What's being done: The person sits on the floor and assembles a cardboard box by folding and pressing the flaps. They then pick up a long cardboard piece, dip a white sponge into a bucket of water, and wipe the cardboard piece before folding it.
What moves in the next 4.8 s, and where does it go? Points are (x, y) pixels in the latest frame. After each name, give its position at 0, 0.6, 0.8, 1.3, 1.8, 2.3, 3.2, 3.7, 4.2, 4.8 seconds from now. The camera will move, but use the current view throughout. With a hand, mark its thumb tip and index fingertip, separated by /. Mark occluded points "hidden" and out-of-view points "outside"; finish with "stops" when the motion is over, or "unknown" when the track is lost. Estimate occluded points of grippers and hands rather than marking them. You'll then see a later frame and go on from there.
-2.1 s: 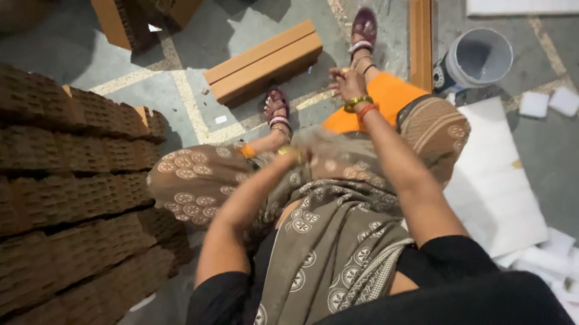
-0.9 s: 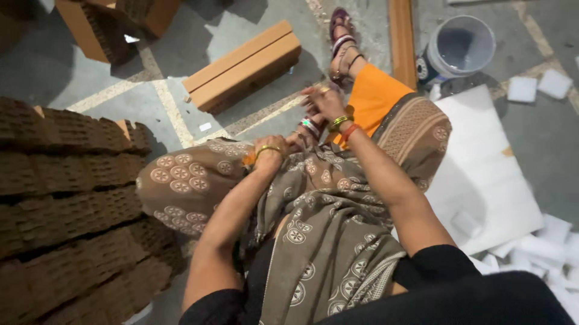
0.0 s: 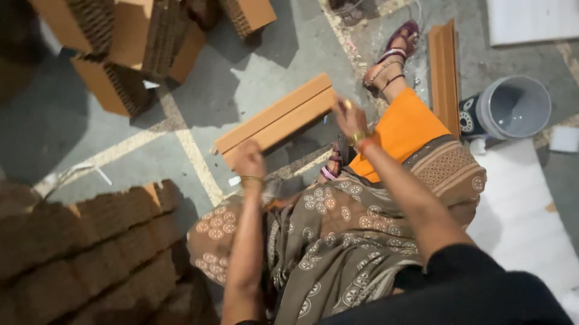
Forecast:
brown honeycomb cardboard block with edge strips: (276, 120) (281, 120) (282, 122) (284, 142) (285, 144) (282, 140) (277, 134) (279, 134) (275, 136) (271, 131)
left hand: (258, 146)/(252, 143) (252, 161)/(242, 126) (249, 160)/(243, 126) (290, 160)/(273, 125) (290, 163)/(275, 124) (247, 177)/(251, 141) (281, 151)/(265, 119) (284, 150)/(267, 117) (248, 169)/(238, 132) (246, 162)/(233, 126)
right hand: (333, 105)/(336, 97) (307, 97)/(310, 81) (300, 103)/(307, 88) (303, 161)/(277, 133) (297, 152)/(279, 131) (326, 141)/(302, 118) (288, 150)/(274, 118) (287, 149)/(271, 114) (322, 137)/(296, 111) (317, 135)/(296, 107)

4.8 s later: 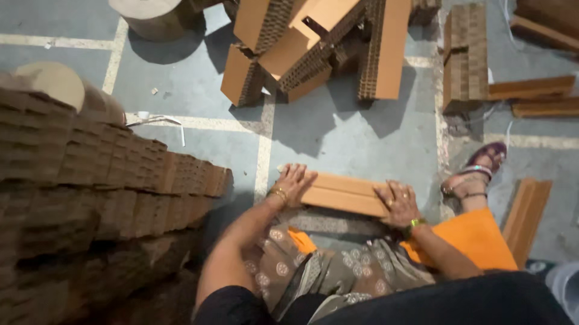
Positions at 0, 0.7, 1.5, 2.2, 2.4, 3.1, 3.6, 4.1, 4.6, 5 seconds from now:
brown honeycomb cardboard block with edge strips: (345, 195) (346, 196) (347, 194) (351, 197) (353, 197) (354, 202) (353, 197) (359, 200) (360, 197) (352, 196)
left hand: (308, 207)/(316, 172) (302, 185)/(300, 167) (296, 168)/(292, 166) (335, 217)/(344, 187) (334, 217)/(343, 187) (298, 169)/(290, 159) (301, 170)/(300, 169) (327, 184)/(327, 170) (334, 188)/(336, 174) (317, 167)/(315, 163)
right hand: (380, 220)/(377, 187) (389, 197)/(397, 185) (405, 190)/(407, 186) (363, 203)/(373, 183) (365, 199)/(374, 180) (408, 175)/(416, 162) (403, 176)/(410, 165) (350, 180)/(353, 170) (352, 179)/(355, 172) (389, 182)/(395, 176)

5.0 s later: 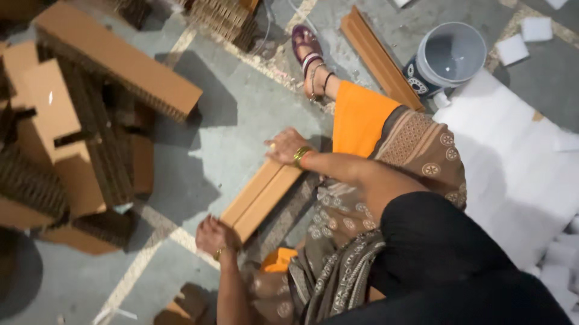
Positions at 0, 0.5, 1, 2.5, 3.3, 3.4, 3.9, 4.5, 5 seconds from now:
left hand: (214, 217)/(211, 213) (208, 224)/(214, 223) (196, 229)/(214, 230) (247, 189)/(238, 184) (237, 200)/(225, 194) (223, 217)/(213, 212) (221, 223)/(217, 218) (242, 192)/(232, 185) (243, 190)/(235, 185)
right hand: (265, 157)/(264, 145) (276, 142)/(282, 141) (276, 133)/(285, 133) (245, 187)/(233, 175) (254, 172)/(244, 161) (265, 157)/(255, 143) (272, 153)/(265, 143) (242, 195)/(233, 183) (244, 194)/(233, 180)

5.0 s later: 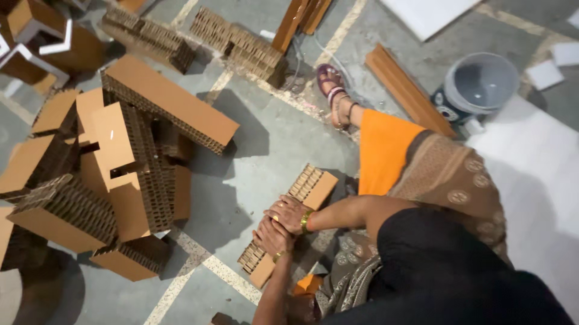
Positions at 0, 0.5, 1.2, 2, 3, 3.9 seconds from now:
brown honeycomb cardboard block with edge strips: (288, 225) (286, 225) (287, 225) (291, 220) (288, 221) (279, 217)
left hand: (276, 220)/(267, 215) (248, 255)/(238, 246) (254, 251)/(246, 244) (286, 219)/(267, 209) (247, 248)/(244, 245) (217, 274)/(236, 265)
right hand: (277, 224)/(266, 210) (296, 177)/(290, 163) (293, 189)/(286, 176) (277, 217)/(265, 209) (296, 178)/(289, 165) (323, 162)/(323, 168)

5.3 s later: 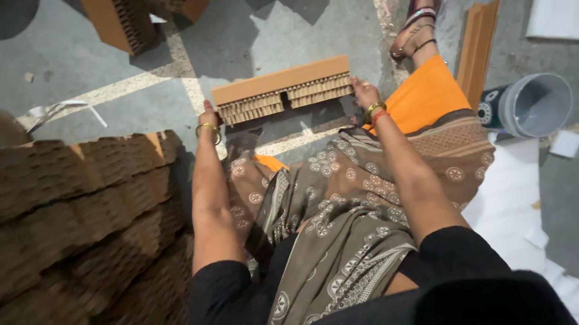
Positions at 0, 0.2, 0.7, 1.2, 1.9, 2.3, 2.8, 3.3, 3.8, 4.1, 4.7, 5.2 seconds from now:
brown honeycomb cardboard block with edge strips: (283, 90) (283, 100) (287, 110) (287, 113) (289, 101) stops
left hand: (205, 96)/(222, 114) (207, 101)/(218, 120) (221, 88)/(221, 88) (217, 85)/(216, 91) (206, 92)/(213, 103) (214, 84)/(218, 89) (217, 80)/(224, 87) (231, 71)/(230, 68) (237, 72)/(234, 75) (276, 71)/(274, 68) (278, 74)/(278, 67) (231, 80)/(233, 83)
right hand: (354, 76)/(350, 85) (353, 86)/(353, 93) (313, 73)/(315, 58) (325, 64)/(331, 51) (367, 71)/(359, 81) (334, 72)/(341, 56) (337, 64)/(340, 66) (312, 59)/(312, 47) (312, 58)/(318, 64) (282, 74)/(287, 83) (284, 73)/(288, 78) (324, 67)/(326, 70)

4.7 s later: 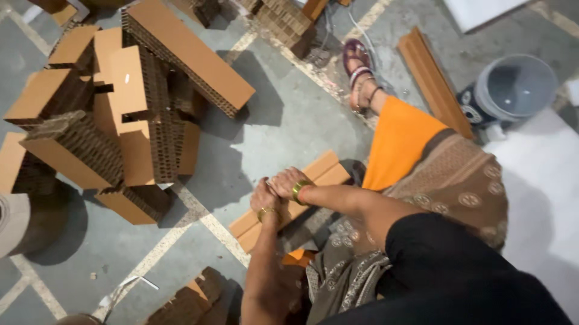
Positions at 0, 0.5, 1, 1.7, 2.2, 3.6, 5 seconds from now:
left hand: (268, 185)/(266, 179) (233, 211)/(236, 210) (233, 206)/(235, 207) (273, 179)/(272, 181) (243, 197)/(242, 200) (225, 211)/(235, 210) (274, 185)/(271, 183)
right hand: (271, 185)/(277, 185) (301, 163)/(305, 162) (303, 159)/(309, 161) (275, 181)/(282, 179) (290, 168)/(288, 159) (306, 142)/(307, 136) (277, 188)/(275, 180)

